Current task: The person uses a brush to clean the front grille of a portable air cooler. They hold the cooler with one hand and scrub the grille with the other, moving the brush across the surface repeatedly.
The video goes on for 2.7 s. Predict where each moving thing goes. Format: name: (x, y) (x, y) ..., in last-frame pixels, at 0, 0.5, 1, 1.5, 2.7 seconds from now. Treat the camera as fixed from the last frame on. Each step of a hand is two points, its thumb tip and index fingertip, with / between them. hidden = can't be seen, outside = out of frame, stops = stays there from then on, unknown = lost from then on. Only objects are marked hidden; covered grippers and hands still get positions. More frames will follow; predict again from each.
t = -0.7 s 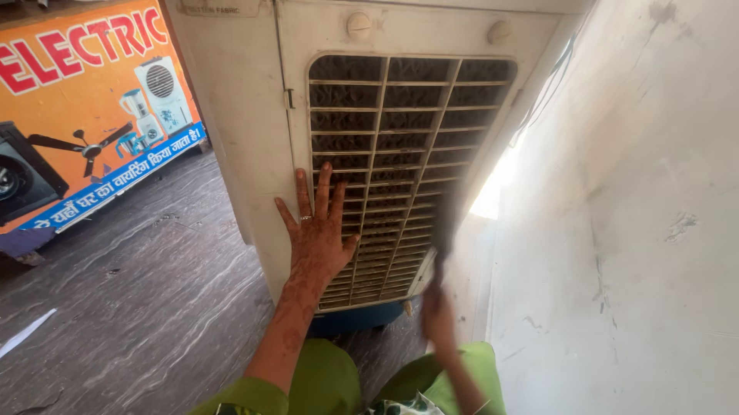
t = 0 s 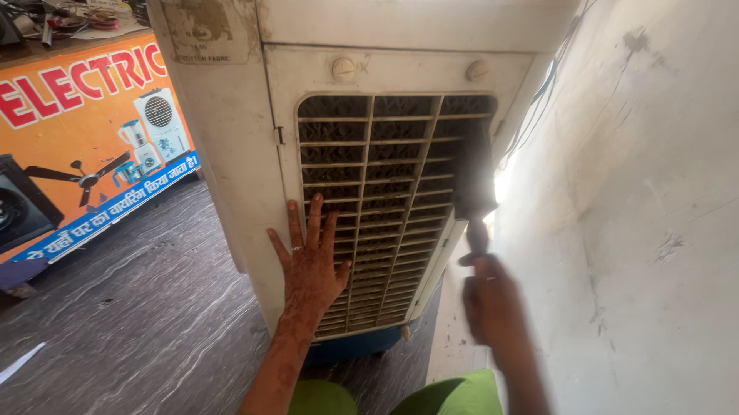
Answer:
dark wide paintbrush: (476, 202) (401, 317) (463, 219) (420, 257) (476, 253)
right hand: (470, 274)/(458, 271) (401, 345)/(400, 357) (443, 275)/(432, 277) (446, 317)/(436, 316) (459, 334)/(457, 334)

